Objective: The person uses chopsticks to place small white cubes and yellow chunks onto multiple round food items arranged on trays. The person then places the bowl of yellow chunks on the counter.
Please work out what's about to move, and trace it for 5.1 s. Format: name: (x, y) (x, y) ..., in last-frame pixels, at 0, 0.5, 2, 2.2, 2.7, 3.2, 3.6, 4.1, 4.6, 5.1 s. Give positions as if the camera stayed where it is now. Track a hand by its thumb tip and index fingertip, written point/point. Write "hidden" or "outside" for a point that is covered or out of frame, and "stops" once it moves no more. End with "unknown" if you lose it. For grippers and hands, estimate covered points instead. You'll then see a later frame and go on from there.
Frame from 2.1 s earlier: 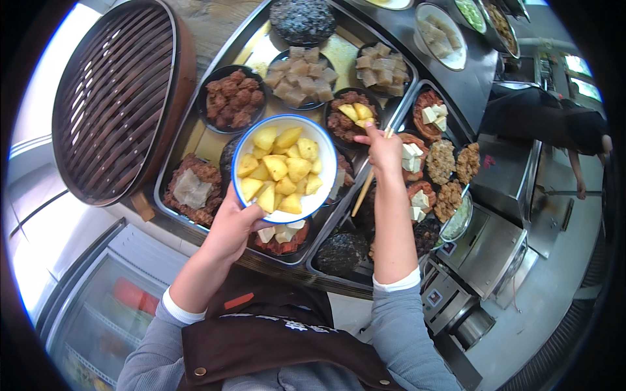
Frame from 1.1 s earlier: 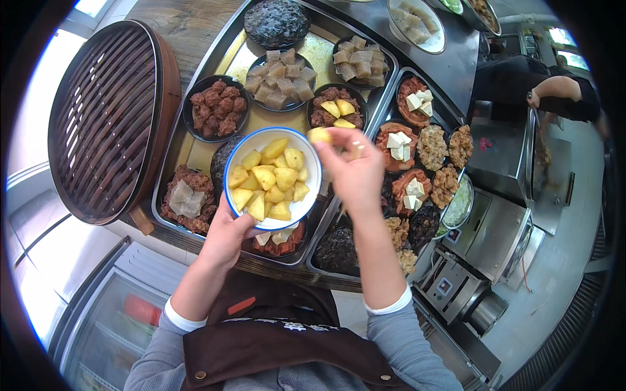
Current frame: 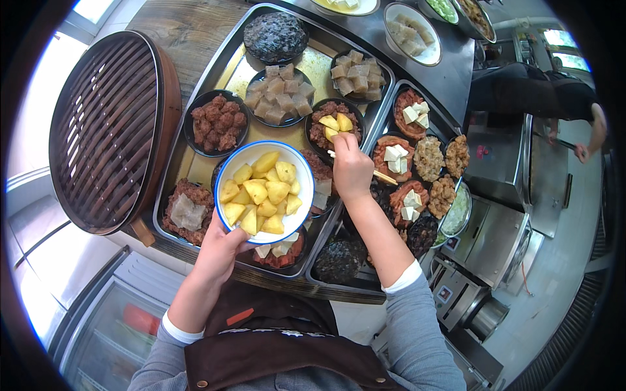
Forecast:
pair of wooden chopsticks: (366, 169) (374, 164) (370, 155) (372, 151) (379, 165) (363, 160) (378, 167) (363, 171) (363, 165) (374, 161)
yellow potato chunk: (331, 134) (332, 134) (324, 147) (324, 147) (324, 147) (333, 143) (341, 139) (336, 137) stops
right hand: (337, 149)/(336, 141) (340, 147)/(342, 135) (342, 145)/(351, 136) (346, 144)/(350, 135) (341, 147)/(348, 140) (330, 155)/(327, 150) (343, 159)/(344, 150) (335, 141)/(345, 138) (335, 143)/(343, 141) (333, 146)/(347, 113)

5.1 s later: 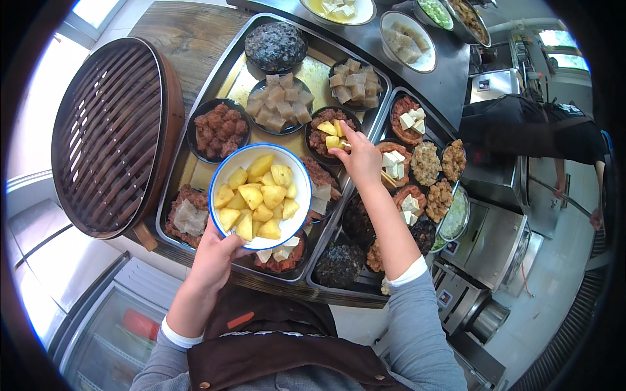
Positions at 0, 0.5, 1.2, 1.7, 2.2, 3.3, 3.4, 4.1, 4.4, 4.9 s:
white bowl with blue rim: (260, 196) (259, 197) (258, 196) (253, 222) (227, 226) (181, 193) (187, 193) (189, 200) (189, 202) (187, 205)
pair of wooden chopsticks: (372, 167) (365, 152) (383, 157) (335, 208) (301, 198) (211, 176) (226, 189) (261, 115) (256, 136) (268, 156)
yellow potato chunk: hidden hidden (280, 175) (268, 210) (244, 220) (177, 130) stops
yellow potato chunk: hidden hidden hidden hidden hidden (191, 191) (186, 193) (236, 120) (234, 137) (230, 134)
left hand: (242, 239)/(233, 201) (241, 242)/(231, 201) (242, 241)/(234, 202) (245, 266)/(236, 231) (209, 265)/(206, 225) (161, 232)/(165, 196) (166, 231)/(169, 193) (171, 237)/(171, 204) (171, 241)/(171, 209) (170, 244)/(169, 211)
right hand: (331, 153)/(344, 121) (333, 151)/(331, 125) (353, 142)/(361, 126) (291, 217)/(276, 202) (263, 221)/(251, 209) (188, 168)/(192, 151) (195, 206)/(182, 186) (231, 126)/(243, 114) (233, 144)/(242, 130) (225, 141)/(232, 122)

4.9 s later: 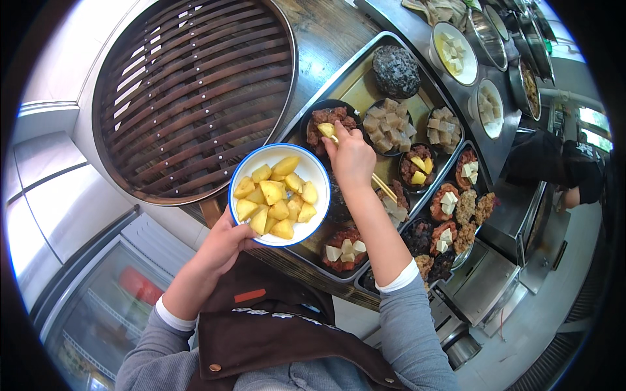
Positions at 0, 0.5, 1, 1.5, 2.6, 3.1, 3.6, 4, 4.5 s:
white bowl with blue rim: (280, 195) (280, 193) (283, 191) (299, 190) (277, 191) (287, 192) (285, 193) (265, 190) (273, 195)
pair of wooden chopsticks: (366, 170) (373, 160) (366, 156) (319, 197) (350, 199) (348, 180) (349, 173) (350, 192) (350, 140)
yellow potato chunk: hidden hidden hidden (294, 189) (342, 142) stops
yellow potato chunk: hidden hidden hidden hidden hidden (287, 167) (307, 167) (325, 143) (329, 136)
left hand: (254, 232)/(251, 194) (254, 231)/(251, 194) (257, 228)/(253, 188) (273, 228)/(267, 182) (253, 229)/(248, 191) (262, 226)/(259, 182) (259, 227)/(256, 185) (241, 228)/(238, 191) (245, 231)/(243, 192)
right hand: (327, 141)/(338, 125) (338, 133)/(346, 118) (339, 141)/(350, 128) (292, 195)/(304, 180) (348, 143)/(348, 148) (303, 182)/(292, 165) (318, 173)/(322, 157) (330, 144)/(337, 141) (333, 136)/(347, 136)

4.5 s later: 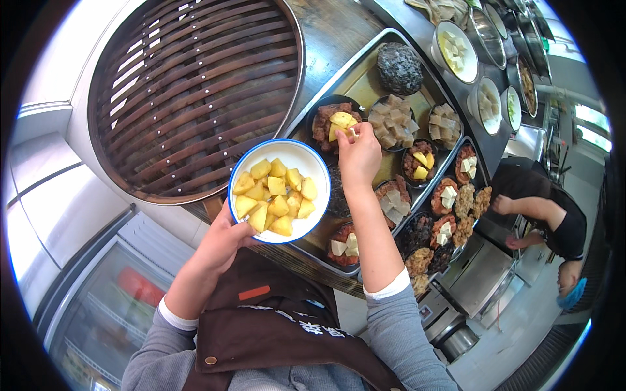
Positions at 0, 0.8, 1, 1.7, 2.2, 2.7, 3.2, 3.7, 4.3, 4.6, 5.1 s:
white bowl with blue rim: (280, 192) (331, 213) (370, 246) (369, 290) (370, 280) (393, 282) (381, 277) (382, 277) (390, 283) (385, 281) (382, 274)
pair of wooden chopsticks: (355, 136) (405, 285) (412, 305) (413, 305) (414, 267) (414, 296) (419, 297) (409, 289) (409, 300) (408, 304) (431, 250)
yellow potato chunk: hidden (350, 237) (397, 279) (406, 299) (412, 258) (423, 270) stops
yellow potato chunk: hidden hidden hidden hidden hidden (408, 279) (425, 274) (417, 262) (424, 269) stops
yellow potato chunk: hidden hidden hidden hidden hidden hidden hidden hidden (398, 276) (399, 280) (418, 253)
left hand: (252, 229)/(248, 188) (297, 247)/(304, 213) (340, 275)/(346, 241) (353, 313)/(355, 290) (357, 307)/(354, 283) (377, 303)/(378, 276) (366, 300)/(364, 273) (368, 300)/(365, 275) (373, 304)/(374, 275) (370, 303)/(369, 277) (367, 300)/(363, 272)
right hand: (338, 132)/(351, 132) (391, 269)/(398, 263) (389, 291)/(402, 281) (404, 304)/(413, 296) (410, 261)/(418, 257) (400, 286)/(409, 277) (422, 274)/(425, 269) (418, 263)/(419, 260) (394, 287)/(404, 280) (394, 291)/(402, 285) (419, 254)/(422, 250)

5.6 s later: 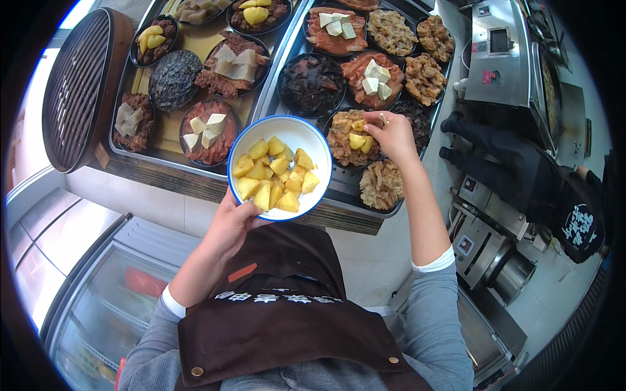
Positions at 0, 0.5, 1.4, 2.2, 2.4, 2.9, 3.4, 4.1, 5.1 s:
white bowl with blue rim: (280, 168) (280, 167) (281, 161) (298, 159) (306, 168) (305, 178) (309, 169) (281, 155) (281, 152)
pair of wooden chopsticks: (386, 122) (397, 142) (396, 118) (324, 193) (322, 195) (320, 206) (304, 182) (390, 144) (392, 155)
yellow potato chunk: hidden hidden (248, 181) (263, 178) (272, 187) (273, 193) (282, 184) (354, 130) (361, 132)
left hand: (259, 208)/(255, 174) (258, 208)/(255, 174) (259, 203)/(255, 170) (275, 197)/(272, 159) (281, 201)/(279, 165) (280, 211)/(278, 177) (284, 205)/(278, 165) (257, 196)/(254, 163) (259, 194)/(258, 162)
right hand: (364, 125)/(364, 115) (354, 130)/(368, 118) (370, 124)/(376, 117) (280, 190)/(277, 171) (278, 198)/(272, 177) (273, 203)/(278, 184) (275, 188)/(281, 179) (357, 127)/(358, 120) (355, 143)/(365, 125)

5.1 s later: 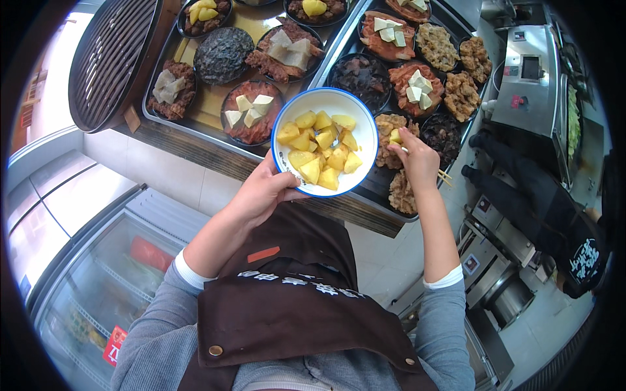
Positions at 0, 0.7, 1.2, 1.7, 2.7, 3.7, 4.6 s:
pair of wooden chopsticks: (423, 162) (378, 210) (442, 144) (426, 147) (420, 178) (421, 148) (426, 180)
yellow potato chunk: (329, 179) (333, 187) (420, 140) (405, 140) (402, 140) (398, 139) hidden
right hand: (390, 146)/(401, 130) (328, 202)/(339, 180) (417, 148)/(421, 135) (407, 147)/(408, 134) (390, 156)/(407, 136) (403, 144)/(405, 139) (388, 149)/(398, 128)

